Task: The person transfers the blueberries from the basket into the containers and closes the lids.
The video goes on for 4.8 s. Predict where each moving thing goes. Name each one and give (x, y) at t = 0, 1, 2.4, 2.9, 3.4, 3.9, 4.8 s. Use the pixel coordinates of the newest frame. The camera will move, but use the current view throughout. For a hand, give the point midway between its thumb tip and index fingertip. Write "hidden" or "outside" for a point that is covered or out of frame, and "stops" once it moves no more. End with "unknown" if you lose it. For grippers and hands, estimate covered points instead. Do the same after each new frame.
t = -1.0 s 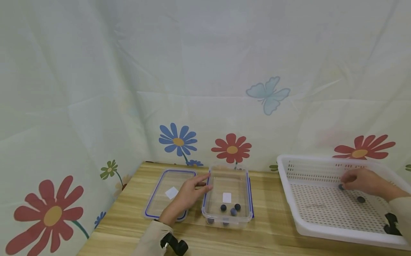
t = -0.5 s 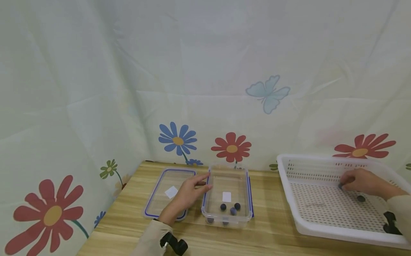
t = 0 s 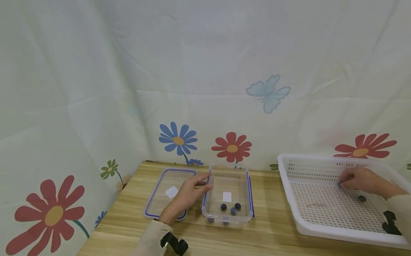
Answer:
blueberry: (340, 185) (319, 162) (274, 156) (258, 162) (245, 170) (231, 181) (222, 193)
right hand: (332, 184) (312, 163) (271, 156) (256, 162) (242, 169) (228, 180) (219, 191)

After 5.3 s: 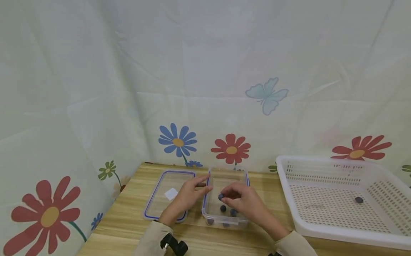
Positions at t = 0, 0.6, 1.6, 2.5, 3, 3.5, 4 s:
blueberry: (221, 197) (221, 216) stops
right hand: (217, 195) (217, 195) (237, 176) (284, 155) (304, 156) (323, 163) (340, 170)

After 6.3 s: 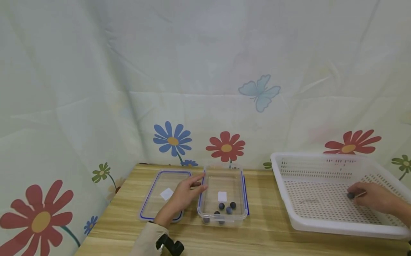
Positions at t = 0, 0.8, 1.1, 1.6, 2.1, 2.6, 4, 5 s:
blueberry: (351, 195) (349, 192) (345, 181) (330, 168) (311, 162) (287, 167) (237, 188) (234, 196)
right hand: (343, 195) (341, 190) (339, 181) (323, 168) (304, 162) (282, 166) (232, 185) (228, 194)

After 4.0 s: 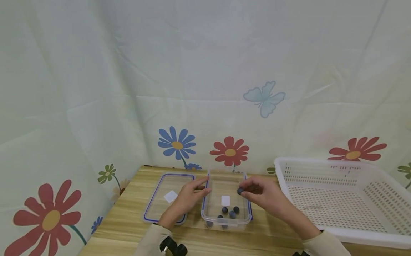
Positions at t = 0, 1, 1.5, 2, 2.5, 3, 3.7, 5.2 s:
blueberry: (240, 191) (237, 200) (242, 226) stops
left hand: (206, 181) (206, 181) (206, 181) (206, 181) (205, 180) (198, 175) (176, 172) (152, 179)
right hand: (235, 188) (232, 198) (232, 197) (232, 197) (232, 196) (224, 189) (203, 182) (176, 192)

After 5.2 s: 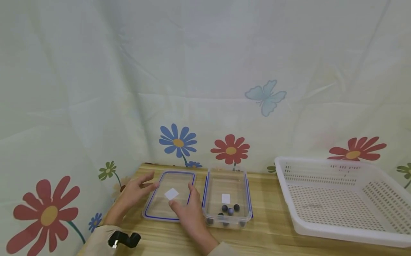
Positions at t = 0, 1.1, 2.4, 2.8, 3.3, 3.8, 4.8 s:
clear lid with blue rim: (170, 195) (167, 192) (192, 175) (210, 177) (224, 181) (224, 178) (231, 173)
left hand: (153, 176) (152, 179) (169, 167) (184, 169) (196, 173) (198, 169) (200, 167)
right hand: (177, 189) (175, 192) (208, 172) (225, 175) (241, 179) (246, 179) (247, 174)

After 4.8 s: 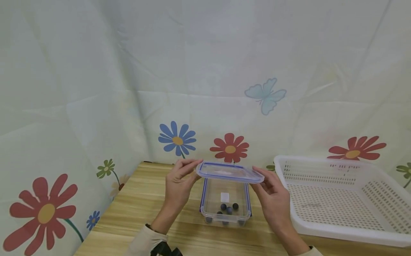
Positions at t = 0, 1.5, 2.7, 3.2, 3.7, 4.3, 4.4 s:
clear lid with blue rim: (230, 172) (228, 170) (228, 180) (227, 183) (226, 185) stops
left hand: (199, 165) (199, 164) (204, 174) (204, 177) stops
right hand: (246, 173) (247, 169) (243, 176) (241, 181) stops

